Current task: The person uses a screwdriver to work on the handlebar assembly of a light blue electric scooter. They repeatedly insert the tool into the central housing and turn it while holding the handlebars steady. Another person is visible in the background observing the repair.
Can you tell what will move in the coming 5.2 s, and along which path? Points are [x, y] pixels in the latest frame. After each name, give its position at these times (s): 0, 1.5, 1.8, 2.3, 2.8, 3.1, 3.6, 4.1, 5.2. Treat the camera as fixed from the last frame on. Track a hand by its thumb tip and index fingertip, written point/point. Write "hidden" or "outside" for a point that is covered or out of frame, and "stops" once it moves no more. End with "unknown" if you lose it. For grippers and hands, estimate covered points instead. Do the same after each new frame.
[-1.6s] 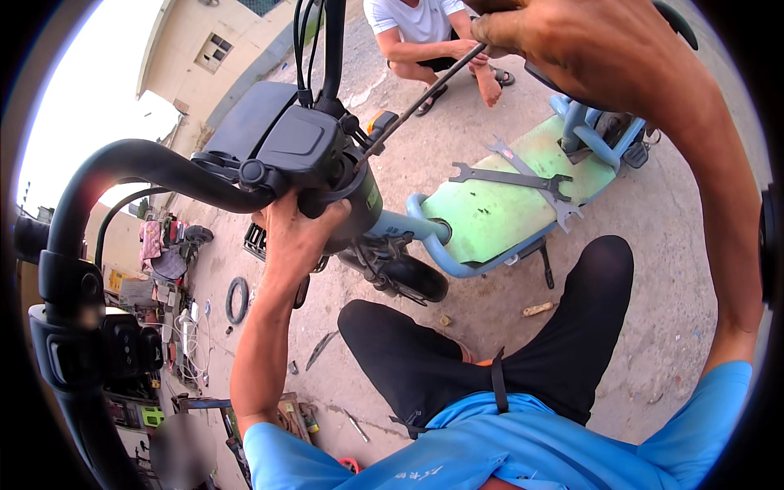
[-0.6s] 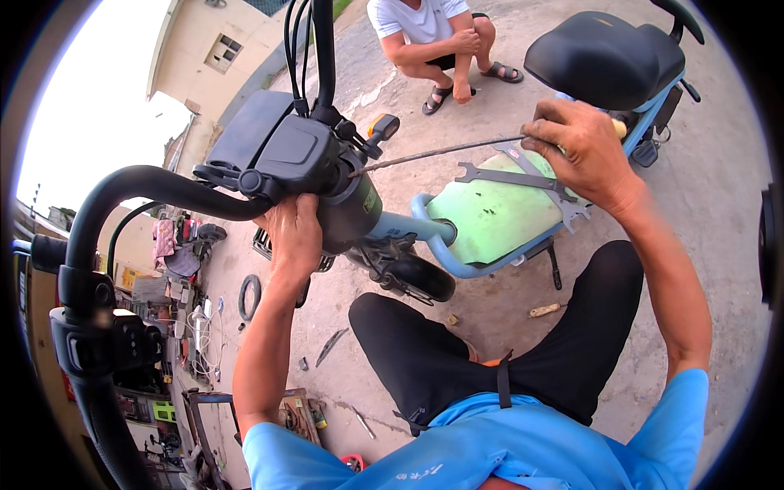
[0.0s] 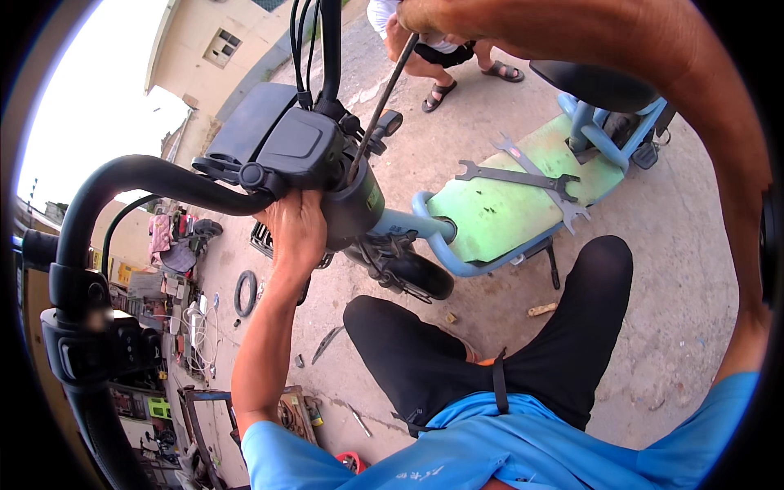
long screwdriver with yellow handle: [410, 43] [504, 217] [508, 214] [516, 203] [527, 165] [483, 74] [504, 106] [508, 213] [488, 205]
black plastic clamp-on hook: [255, 175] [255, 175] [255, 175] [255, 175] [255, 175] [255, 175] [255, 175] [255, 175] [265, 243]
left hand: [312, 184]/[309, 169] [306, 196]/[301, 181] [306, 197]/[303, 179] [311, 193]/[312, 179] [314, 189]/[310, 168] [312, 190]/[305, 172] [298, 194]/[292, 180] [309, 181]/[299, 175] [272, 212]/[271, 191]
right hand: [505, 17]/[539, 10] [547, 236]/[543, 215] [549, 232]/[547, 212] [550, 219]/[549, 201] [565, 172]/[561, 150] [518, 60]/[539, 47] [523, 109]/[523, 86] [536, 236]/[534, 213] [529, 222]/[532, 213]

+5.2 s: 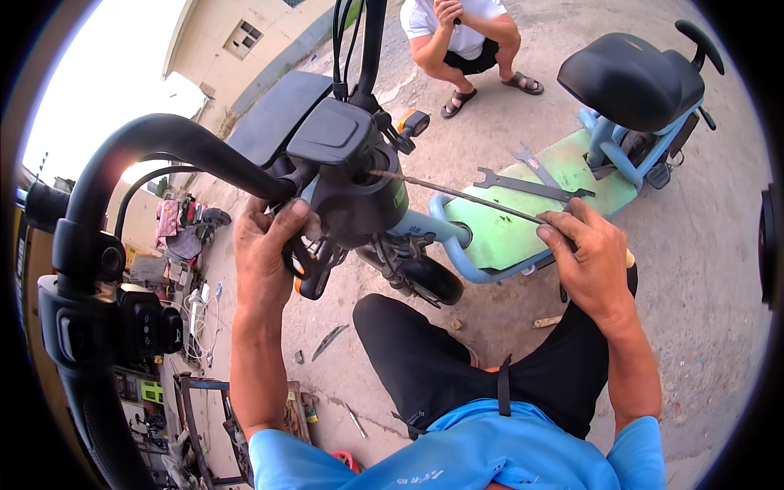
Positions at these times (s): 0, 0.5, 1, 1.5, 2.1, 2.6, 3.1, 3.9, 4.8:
long screwdriver with yellow handle: [508, 211] [491, 211] [508, 201] [452, 128] [396, 141] [378, 151] [407, 149] [521, 146] [447, 51]
black scooter handlebar assembly: [331, 135] [331, 132] [326, 137] [323, 141] [336, 135] [355, 124] [342, 130] [324, 143] [330, 139]
black plastic clamp-on hook: [288, 230] [223, 226] [300, 210] stops
left hand: [297, 200]/[295, 180] [198, 240]/[221, 193] [331, 213]/[319, 181] [331, 200]/[316, 183] [327, 207]/[302, 185] [375, 214]/[340, 206] [369, 216]/[339, 206] [352, 203]/[336, 173] [361, 205]/[350, 166]
right hand: [547, 230]/[550, 221] [539, 240]/[537, 228] [550, 221]/[551, 213] [455, 144]/[449, 171] [382, 160]/[374, 157] [379, 176]/[359, 160] [393, 160]/[375, 155] [490, 145]/[502, 146] [439, 105]/[434, 98]

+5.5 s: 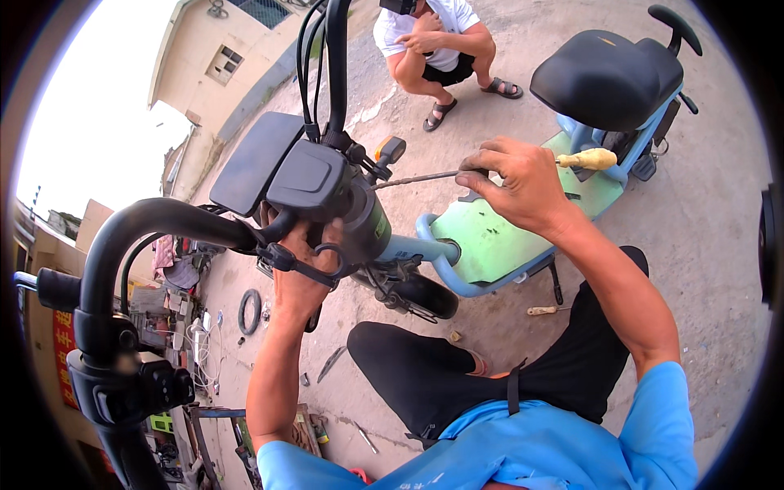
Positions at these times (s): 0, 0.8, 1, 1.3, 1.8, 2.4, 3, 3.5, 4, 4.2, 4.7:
long screwdriver with yellow handle: [490, 169] [399, 207] [390, 200] [385, 196] [441, 180] [477, 151] [361, 135] [392, 126] [443, 156] [447, 144] [368, 134]
left hand: [336, 229]/[333, 207] [324, 223]/[322, 206] [328, 225]/[326, 210] [322, 225]/[320, 213] [325, 237]/[322, 208] [338, 235]/[331, 205] [332, 239]/[324, 232] [333, 242]/[328, 226] [318, 248]/[321, 218] [315, 252]/[316, 219] [338, 253]/[330, 216]
right hand: [463, 181]/[470, 174] [382, 209]/[364, 207] [380, 203]/[361, 201] [373, 202]/[365, 198] [412, 205]/[422, 178] [439, 177]/[446, 166] [384, 193]/[392, 190] [389, 179]/[392, 174] [405, 186]/[410, 178] [413, 179]/[418, 170] [387, 200]/[392, 196]

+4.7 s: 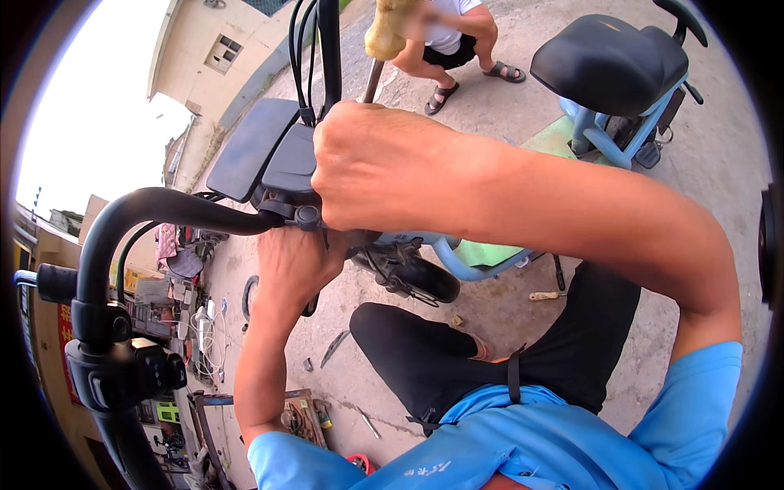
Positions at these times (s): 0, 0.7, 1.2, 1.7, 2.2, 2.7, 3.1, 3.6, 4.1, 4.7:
long screwdriver with yellow handle: [364, 116] [444, 104] [402, 110] [452, 135] [454, 158] [462, 101] [397, 93] [450, 107] [511, 189] [483, 235]
left hand: [337, 236]/[328, 200] [332, 229]/[321, 189] [337, 236]/[327, 207] [330, 228]/[319, 186] [318, 236]/[302, 198] [341, 228]/[324, 187] [348, 226]/[329, 182] [351, 217]/[337, 184] [351, 220]/[334, 187] [347, 222]/[331, 191]
right hand: [383, 183]/[388, 178] [404, 154]/[405, 152] [383, 182]/[389, 179] [407, 171]/[414, 166] [406, 182]/[409, 175] [415, 141]/[428, 130] [384, 124]/[388, 117] [415, 188]/[419, 178] [438, 214]/[444, 207] [439, 235]/[436, 217]

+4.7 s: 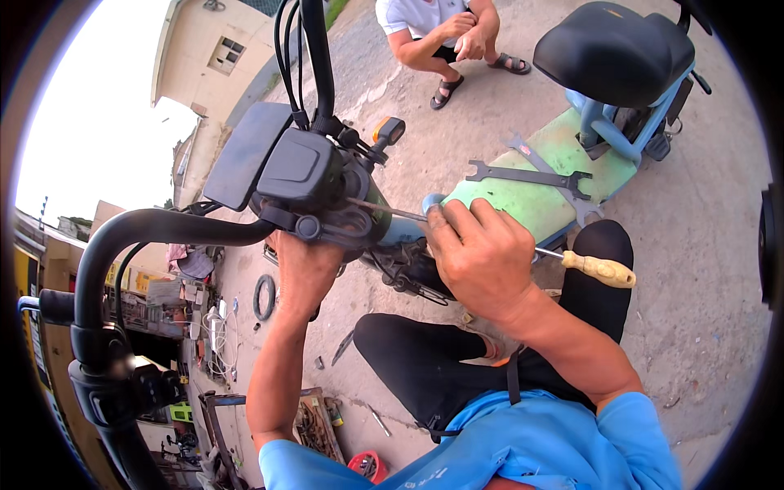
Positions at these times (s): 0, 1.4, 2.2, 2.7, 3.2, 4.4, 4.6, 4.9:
long screwdriver with yellow handle: [490, 236] [356, 65] [510, 215] [520, 215] [525, 210] [519, 155] [470, 102] [468, 112]
left hand: [350, 223]/[334, 192] [359, 226]/[342, 195] [337, 224]/[319, 190] [336, 236]/[334, 201] [339, 235]/[344, 223] [340, 228]/[345, 208] [334, 234]/[342, 207] [337, 233]/[340, 203]
right hand: [444, 236]/[441, 218] [373, 169]/[369, 162] [422, 237]/[428, 220] [426, 234]/[432, 219] [429, 238]/[432, 223] [438, 201]/[441, 190] [412, 188]/[414, 178] [416, 171]/[413, 164]

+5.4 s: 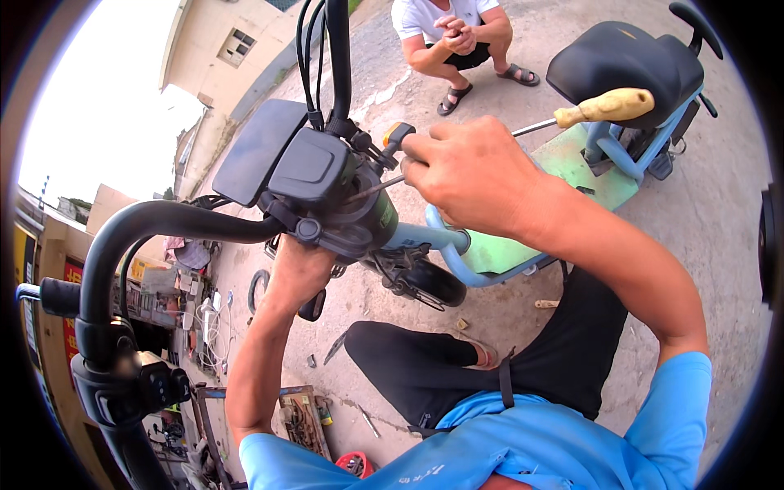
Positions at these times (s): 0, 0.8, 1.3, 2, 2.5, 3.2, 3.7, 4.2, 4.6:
long screwdriver with yellow handle: [490, 140] [463, 122] [464, 130] [474, 126] [472, 122] [480, 168] [455, 196] [448, 194] [442, 202]
black scooter handlebar assembly: [311, 168] [314, 166] [314, 165] [308, 169] [313, 166] [306, 168] [296, 180] [298, 178] [309, 172]
left hand: [346, 232]/[348, 202] [345, 227]/[351, 207] [337, 236]/[348, 216] [341, 239]/[351, 224] [337, 236]/[336, 214] [345, 230]/[351, 207] [346, 236]/[348, 227] [325, 240]/[323, 218] [284, 266]/[297, 226]
right hand: [431, 184]/[430, 176] [377, 198]/[392, 181] [366, 204]/[394, 180] [386, 190]/[394, 185] [389, 212]/[397, 205] [409, 167]/[409, 162] [383, 186]/[385, 183] [387, 178]/[383, 174] [389, 186]/[384, 182]

